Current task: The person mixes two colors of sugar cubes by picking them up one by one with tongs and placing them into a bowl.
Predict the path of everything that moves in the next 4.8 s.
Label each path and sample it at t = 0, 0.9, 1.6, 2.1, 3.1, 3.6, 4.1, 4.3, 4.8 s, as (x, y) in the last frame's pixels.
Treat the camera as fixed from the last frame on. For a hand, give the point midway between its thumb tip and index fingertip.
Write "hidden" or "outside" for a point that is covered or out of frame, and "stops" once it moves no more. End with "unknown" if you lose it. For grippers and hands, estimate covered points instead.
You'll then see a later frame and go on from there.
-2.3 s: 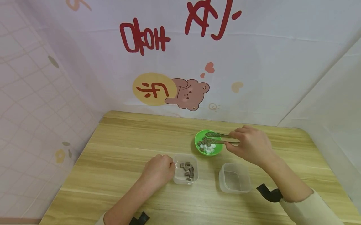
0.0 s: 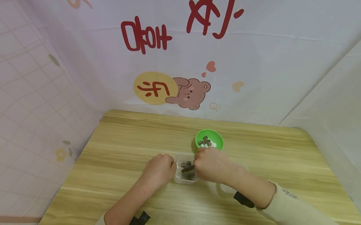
metal tongs: (191, 167) (207, 149) (196, 162) (190, 162) (190, 163) (210, 144) (228, 134) (228, 134) (217, 144)
brown sugar cube: (183, 164) (183, 164) (183, 164) (183, 164) (183, 164) (197, 142) (210, 137) hidden hidden
right hand: (204, 169) (217, 152) (206, 163) (204, 165) (203, 167) (219, 147) (237, 137) (238, 139) (225, 147)

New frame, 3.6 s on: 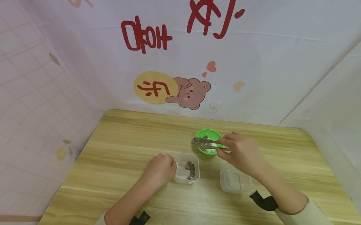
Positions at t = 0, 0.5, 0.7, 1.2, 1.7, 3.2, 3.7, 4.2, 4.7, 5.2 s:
metal tongs: (210, 144) (228, 134) (228, 135) (216, 144) (203, 157) (190, 163) (203, 149) (225, 133) (223, 135) (212, 145)
brown sugar cube: (197, 142) (210, 137) hidden hidden hidden hidden hidden hidden hidden hidden
brown sugar cube: hidden hidden hidden hidden hidden (189, 162) (190, 149) (212, 131) hidden hidden
right hand: (219, 148) (237, 137) (238, 139) (225, 147) (214, 159) (205, 161) (213, 151) (233, 138) (233, 139) (220, 148)

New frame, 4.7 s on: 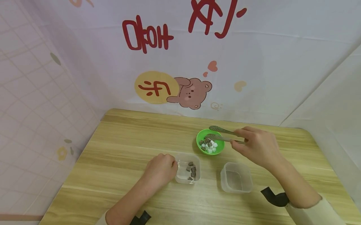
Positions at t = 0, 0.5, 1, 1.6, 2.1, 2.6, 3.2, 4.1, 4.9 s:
metal tongs: (225, 135) (213, 145) (200, 161) (191, 165) (188, 166) (188, 167) (200, 154) (223, 136) (208, 150)
brown sugar cube: hidden hidden hidden hidden hidden (187, 169) (189, 155) hidden hidden
right hand: (235, 139) (221, 148) (211, 163) (208, 167) (205, 168) (204, 166) (211, 155) (232, 139) (216, 151)

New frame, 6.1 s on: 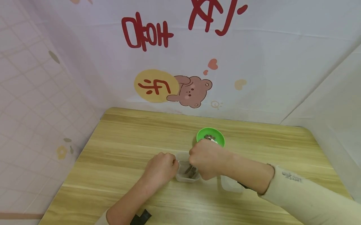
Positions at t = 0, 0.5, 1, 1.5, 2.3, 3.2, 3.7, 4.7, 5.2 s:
metal tongs: (191, 170) (191, 170) (197, 161) (215, 140) (230, 138) (209, 147) (197, 160) (191, 167) (194, 159)
brown sugar cube: hidden (188, 175) (188, 166) (201, 142) (218, 143) (218, 143) (218, 143) (218, 143) hidden
right hand: (207, 165) (207, 165) (209, 159) (225, 142) (240, 141) (219, 149) (212, 159) (205, 162) (208, 158)

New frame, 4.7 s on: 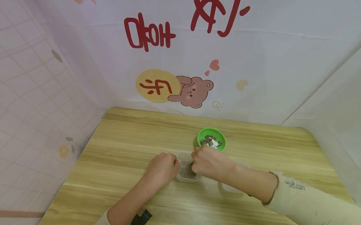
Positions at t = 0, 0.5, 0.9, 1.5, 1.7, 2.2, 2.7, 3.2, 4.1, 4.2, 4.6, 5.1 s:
metal tongs: (192, 167) (196, 159) (211, 144) (230, 141) (231, 142) (218, 149) (204, 158) (196, 162) (190, 168) (190, 168) (191, 168) (195, 159)
brown sugar cube: (189, 162) (187, 161) (196, 144) hidden hidden hidden hidden hidden hidden hidden hidden hidden
brown sugar cube: (194, 169) (194, 169) (194, 169) (194, 169) (194, 169) (194, 169) (194, 169) hidden hidden hidden hidden (189, 161)
right hand: (207, 163) (210, 158) (222, 147) (242, 145) (241, 146) (227, 151) (216, 159) (212, 162) (200, 159) (200, 159) (200, 158) (210, 158)

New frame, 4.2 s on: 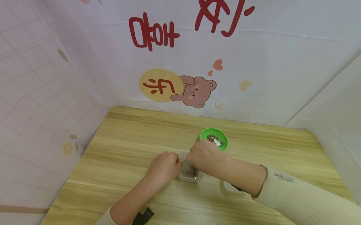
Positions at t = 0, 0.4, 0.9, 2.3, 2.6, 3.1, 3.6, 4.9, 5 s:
metal tongs: (193, 167) (193, 167) (198, 158) (235, 137) (232, 141) (221, 147) (208, 157) (196, 166) (196, 166)
brown sugar cube: hidden hidden (192, 160) (220, 136) hidden hidden hidden hidden hidden
right hand: (203, 158) (203, 158) (213, 157) (243, 143) (242, 146) (231, 150) (217, 158) (208, 164) (208, 164)

